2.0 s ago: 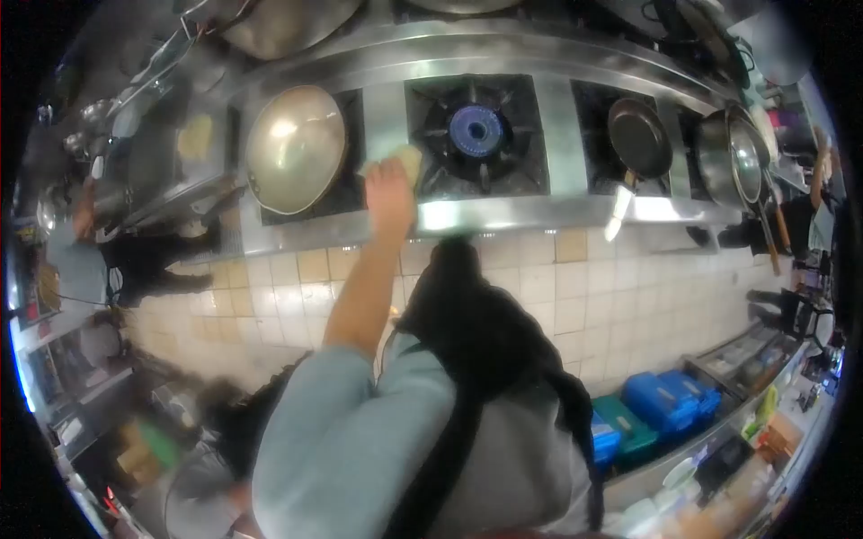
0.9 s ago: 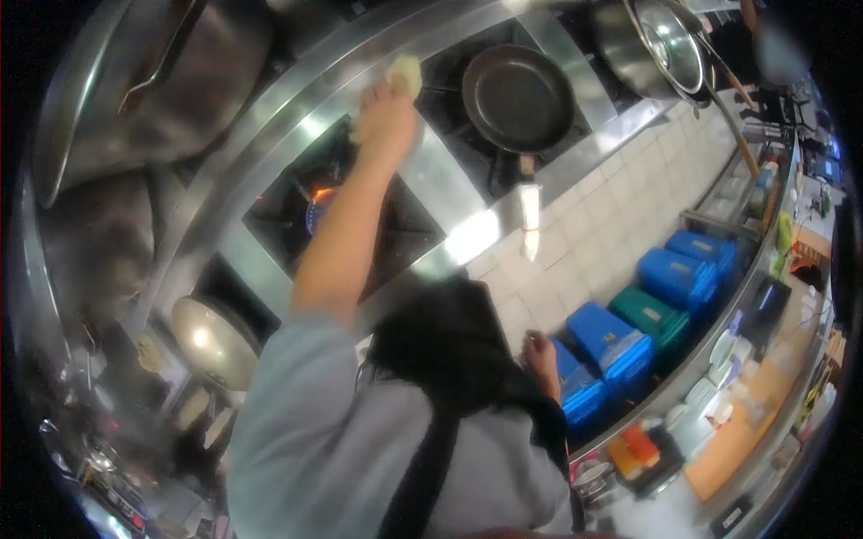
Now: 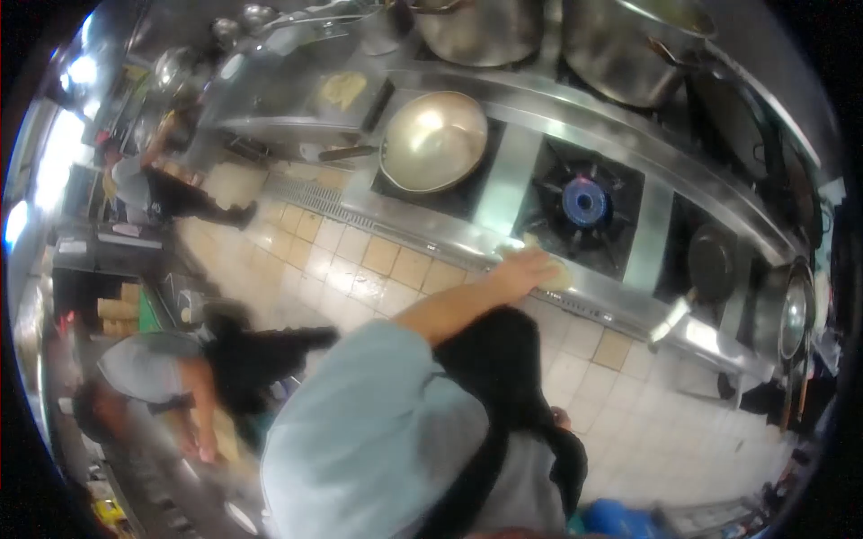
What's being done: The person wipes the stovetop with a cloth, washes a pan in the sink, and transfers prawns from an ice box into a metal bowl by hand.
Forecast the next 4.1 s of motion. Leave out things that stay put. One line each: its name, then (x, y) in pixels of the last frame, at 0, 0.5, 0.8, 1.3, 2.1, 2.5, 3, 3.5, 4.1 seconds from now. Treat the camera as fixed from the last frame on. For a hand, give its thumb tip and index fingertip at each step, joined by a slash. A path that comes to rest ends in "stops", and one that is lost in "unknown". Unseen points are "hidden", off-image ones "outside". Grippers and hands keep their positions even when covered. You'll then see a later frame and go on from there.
yellow cloth: (542, 267) (387, 213) (294, 200) hidden hidden hidden hidden hidden (255, 186)
left hand: (534, 281)/(557, 270) (412, 239)/(431, 223) (317, 208)/(311, 197) (338, 73)/(328, 57) (503, 387)/(528, 385) (513, 364)/(526, 360) (531, 399)/(537, 392) (458, 425)/(468, 425) (380, 466)/(385, 468)
right hand: (551, 410)/(551, 408) (534, 398)/(535, 397) (506, 358)/(508, 357) (490, 353)/(493, 354) (409, 441)/(410, 437) (381, 468)/(383, 465) (316, 428)/(317, 426) (300, 409)/(302, 408) (294, 343)/(298, 339)

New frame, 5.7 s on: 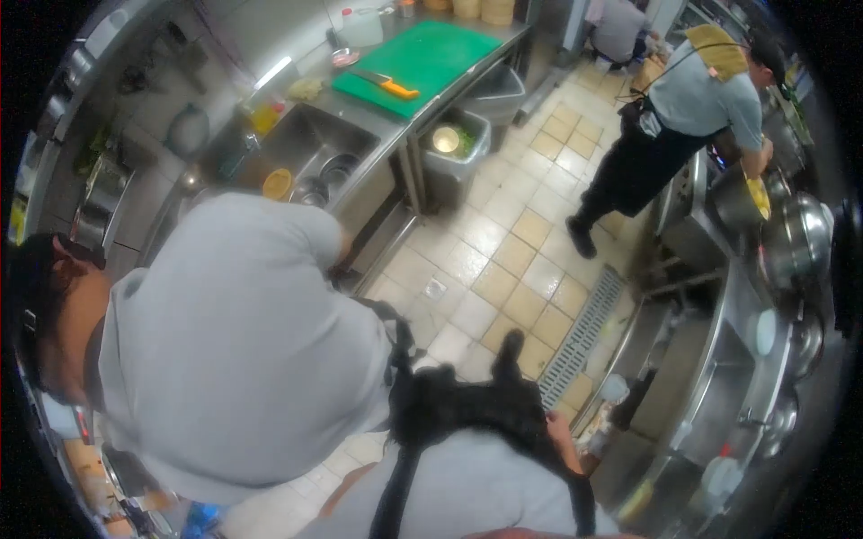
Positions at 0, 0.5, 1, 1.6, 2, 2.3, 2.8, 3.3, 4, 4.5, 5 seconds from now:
small metal bowl: hidden hidden hidden hidden (306, 253) (306, 253) (306, 253) (310, 251) (325, 185) (323, 151) (498, 301)
left hand: (340, 278)/(316, 228) (438, 407)/(433, 403) (437, 320)/(431, 317) (402, 179)/(396, 178) (336, 177)/(334, 179) (300, 199)/(296, 202) (340, 247)/(340, 253) (335, 247)/(335, 252) (320, 173)/(318, 195) (314, 133)/(320, 146) (497, 294)/(498, 310)
right hand: (543, 414)/(544, 415) (596, 291)/(595, 294) (578, 257)/(576, 259) (560, 185)/(557, 186) (546, 139)/(545, 142) (536, 155)/(534, 156) (503, 149)/(503, 152) (490, 149)/(491, 152) (480, 144)/(480, 146) (489, 132)/(490, 135) (504, 123)/(505, 127)

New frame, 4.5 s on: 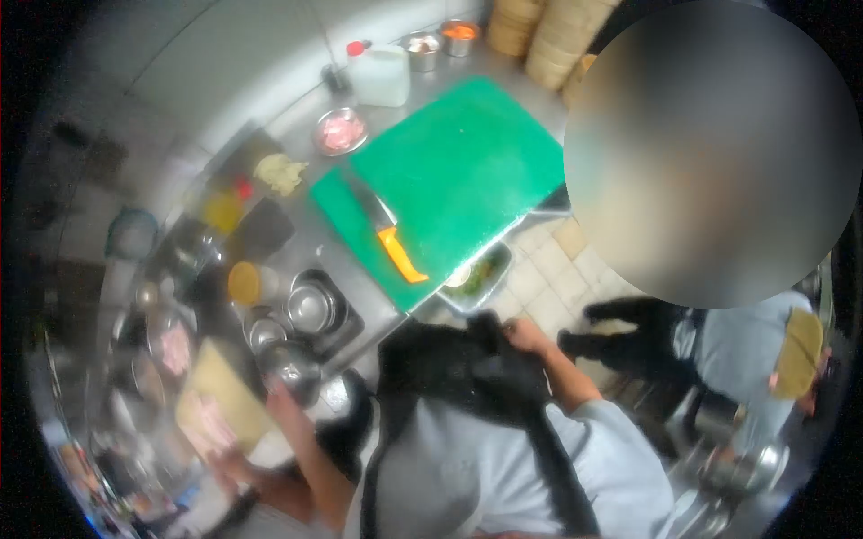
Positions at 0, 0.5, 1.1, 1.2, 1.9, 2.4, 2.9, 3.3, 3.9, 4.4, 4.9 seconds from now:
small metal bowl: (290, 371) (445, 504) outside outside outside outside hidden hidden hidden (429, 472) (543, 380)
left hand: (276, 382)/(285, 379) (446, 503)/(445, 505) (483, 538)/(483, 538) (483, 538)/(485, 537) outside outside outside outside (421, 533)/(417, 530) (436, 489)/(430, 485) (558, 411)/(550, 410)
right hand: (506, 332)/(505, 328) (530, 311)/(529, 314) (466, 442)/(465, 435) (443, 474)/(444, 468) (385, 483)/(388, 479) (390, 523)/(390, 517) (409, 531)/(412, 527) (483, 504)/(483, 499) (540, 474)/(539, 469) (566, 463)/(565, 461) (636, 357)/(632, 356)

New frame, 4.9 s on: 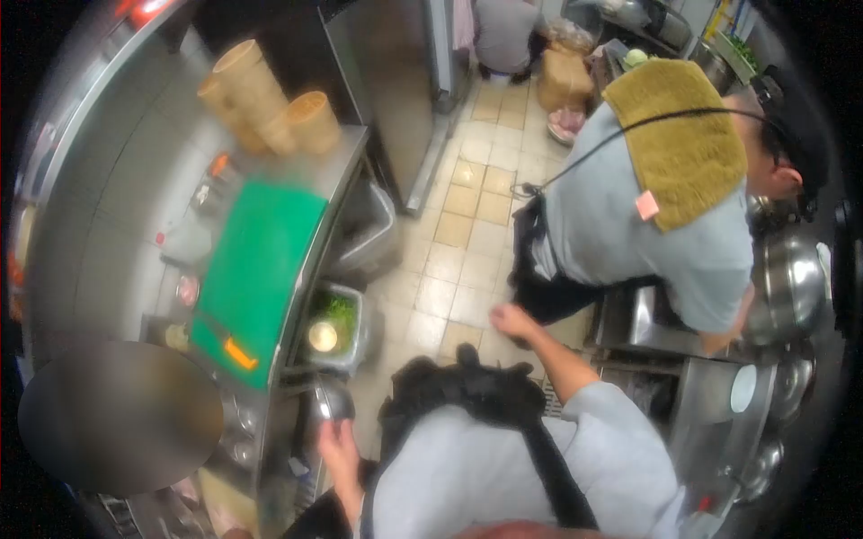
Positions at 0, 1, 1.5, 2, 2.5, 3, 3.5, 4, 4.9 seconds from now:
small metal bowl: (332, 402) (274, 239) (293, 208) (300, 191) (304, 175) (325, 205) (396, 303) (400, 399) (471, 413)
left hand: (345, 425)/(341, 426) (279, 254)/(278, 255) (306, 220)/(303, 227) (317, 198)/(315, 203) (318, 186)/(314, 190) (343, 213)/(339, 220) (404, 303)/(402, 312) (411, 400)/(412, 406) (477, 402)/(480, 405)
right hand: (492, 317)/(493, 317) (340, 61)/(341, 60) outside/(331, 2) outside outside (361, 36)/(367, 40) (346, 136)/(352, 139) (291, 234)/(297, 238) (290, 319)/(297, 317)

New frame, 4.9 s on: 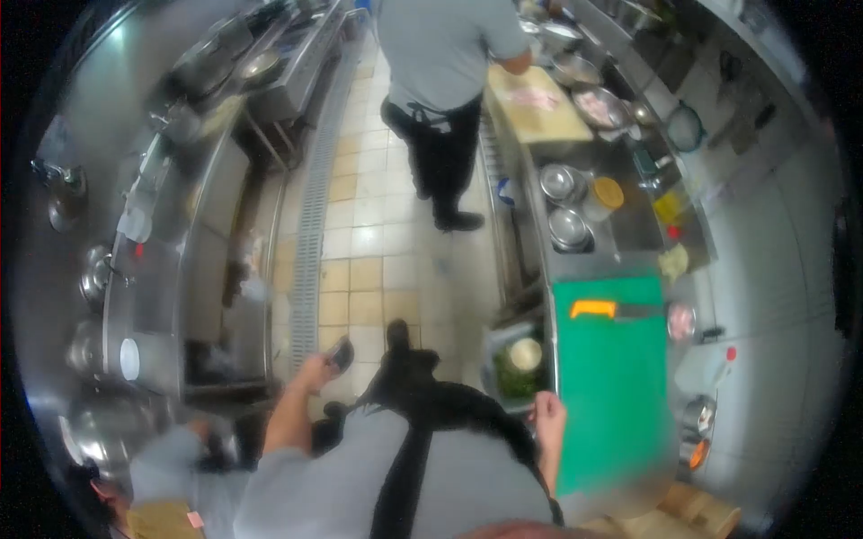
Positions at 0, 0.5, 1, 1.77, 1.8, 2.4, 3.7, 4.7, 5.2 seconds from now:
small metal bowl: (338, 357) (299, 288) (273, 202) (264, 206) (264, 201) (262, 84) (264, 94) (246, 107) (251, 103)
frying pan with yellow residue: hidden (202, 192) (202, 192) (202, 192) (202, 192) (202, 192) (202, 192) (202, 192) (218, 207)
chrome faucet handle: hidden hidden hidden (150, 171) (150, 171) (150, 171) (153, 207) (144, 152) (144, 152)
left hand: (335, 371)/(333, 367) (294, 296)/(294, 297) (270, 213)/(269, 215) (266, 207)/(263, 213) (264, 203)/(262, 209) (261, 92)/(262, 93) (162, 201)/(163, 205) (185, 185)/(185, 187) (228, 212)/(228, 224)
right hand: (540, 395)/(535, 398) (405, 266)/(409, 270) (367, 189)/(368, 193) (333, 112)/(336, 115) (329, 114)/(333, 116) (278, 76)/(278, 87) (263, 99)/(264, 103) (246, 110)/(248, 114) (249, 107)/(252, 111)

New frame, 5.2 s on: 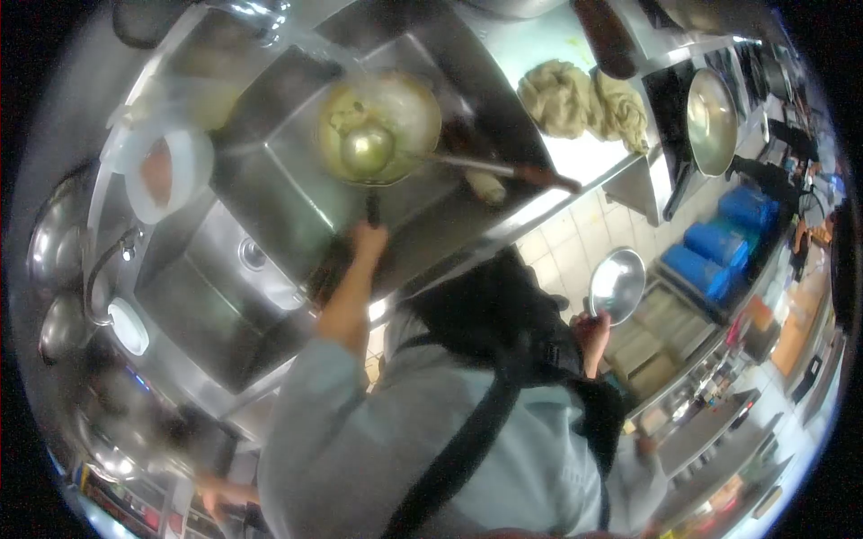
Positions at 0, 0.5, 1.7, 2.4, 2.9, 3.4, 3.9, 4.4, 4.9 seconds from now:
small metal bowl: (616, 287) (610, 267) (595, 268) (588, 267) (579, 285) (583, 267) (579, 272) stops
frying pan with yellow residue: (379, 128) (381, 134) (381, 143) stops
left hand: (387, 227)/(369, 224) (384, 237)/(378, 250) (372, 221)/(364, 206) (395, 204)/(392, 195) (425, 184)/(420, 175) (376, 108)/(371, 98) (389, 103)/(384, 98) (369, 89)/(375, 83) (374, 85)/(374, 78)
right hand: (604, 305)/(596, 304) (596, 292)/(588, 291) (585, 294)/(578, 293) (581, 295)/(570, 296) (574, 312)/(567, 314) (578, 293)/(567, 297) (575, 297)/(565, 298) stops

